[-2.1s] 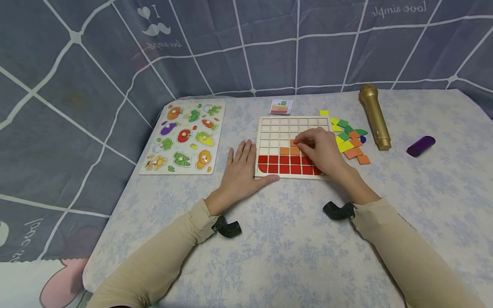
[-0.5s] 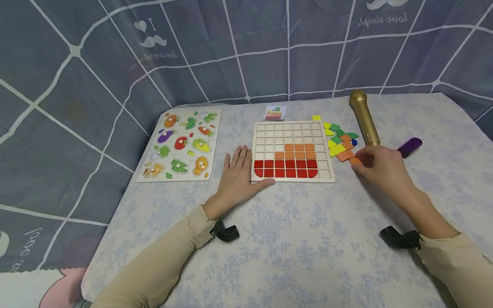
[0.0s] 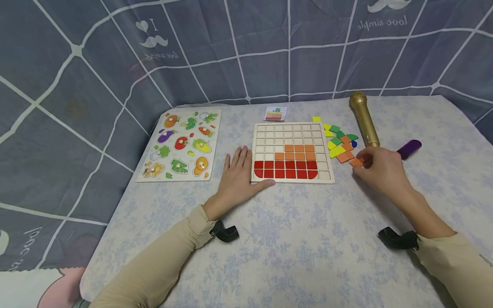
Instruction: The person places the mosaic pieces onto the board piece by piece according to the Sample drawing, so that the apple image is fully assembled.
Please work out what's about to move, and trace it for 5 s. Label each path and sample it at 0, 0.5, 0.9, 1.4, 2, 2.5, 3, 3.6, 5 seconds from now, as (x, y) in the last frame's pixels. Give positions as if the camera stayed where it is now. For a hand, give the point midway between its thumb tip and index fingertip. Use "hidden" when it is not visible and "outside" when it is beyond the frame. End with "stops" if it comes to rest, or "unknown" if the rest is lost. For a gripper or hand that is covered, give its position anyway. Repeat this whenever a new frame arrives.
orange square tile: (356, 163) (332, 155) (292, 152) (277, 154) (270, 156) stops
right hand: (355, 163) (330, 155) (291, 153) (273, 153) (268, 155) (268, 154) (293, 137) (332, 128) (335, 140)

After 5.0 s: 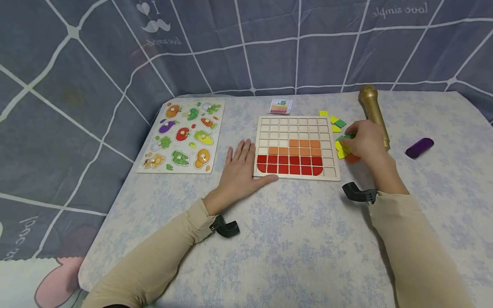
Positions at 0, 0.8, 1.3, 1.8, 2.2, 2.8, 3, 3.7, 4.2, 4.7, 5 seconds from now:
orange square tile: (352, 158) (352, 158) (354, 158) (350, 161) (342, 152) (283, 145) stops
right hand: (343, 137) (363, 137) (350, 160) (348, 162) (339, 154) (281, 144) (281, 143) (305, 147) (351, 149) (355, 157) (348, 153)

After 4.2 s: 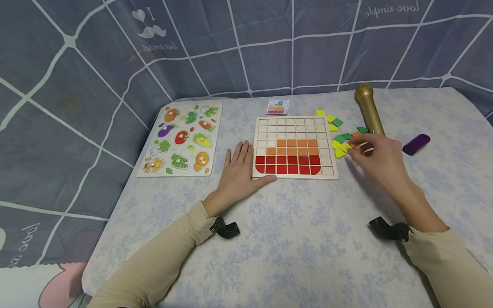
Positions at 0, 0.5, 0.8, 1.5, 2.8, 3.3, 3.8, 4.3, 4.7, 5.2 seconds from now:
orange square tile: (354, 153) (354, 154) (349, 150) (273, 149) (261, 152) stops
right hand: (348, 148) (352, 155) (345, 152) (270, 149) (262, 146) (308, 139) (348, 142) (351, 145) (352, 150) (355, 153)

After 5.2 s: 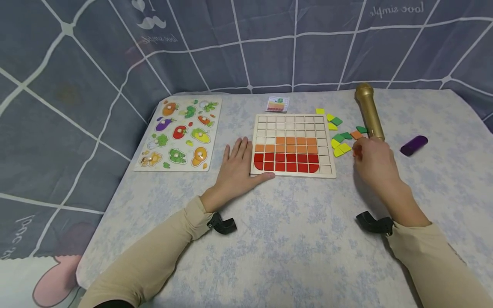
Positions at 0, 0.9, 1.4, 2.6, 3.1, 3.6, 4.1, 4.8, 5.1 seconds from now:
orange square tile: (357, 151) (292, 141) (265, 140) (261, 141) stops
right hand: (354, 153) (288, 140) (260, 138) (335, 127) (355, 132) (355, 136) (350, 135) (344, 134) (347, 132)

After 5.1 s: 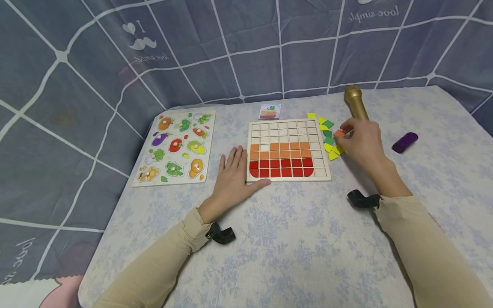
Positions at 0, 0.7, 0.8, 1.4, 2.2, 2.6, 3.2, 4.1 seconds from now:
orange square tile: (339, 133) (285, 145) (275, 147) (263, 147) stops
green square tile: (328, 124) (328, 124) (328, 124) (328, 124) (328, 124) (329, 124) (331, 124) (286, 130)
right hand: (337, 133) (281, 145) (273, 146) (261, 148) (296, 125) (324, 119) (329, 121) (285, 125)

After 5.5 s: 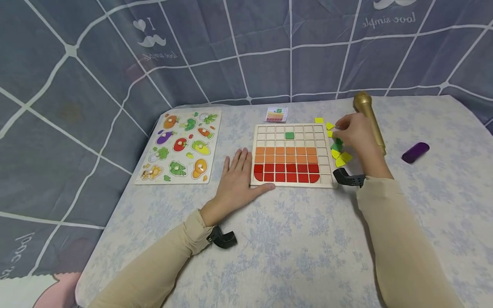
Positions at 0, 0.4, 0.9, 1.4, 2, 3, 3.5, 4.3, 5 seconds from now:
green rounded tile: (338, 141) (339, 141) (337, 141) (332, 121) (315, 122) (297, 135) stops
green square tile: (337, 147) (337, 147) (337, 147) (337, 147) hidden hidden hidden (339, 146) (300, 127)
right hand: (334, 130) (337, 137) (336, 139) (326, 124) (307, 124) (298, 132) (320, 128) (334, 149) (299, 122)

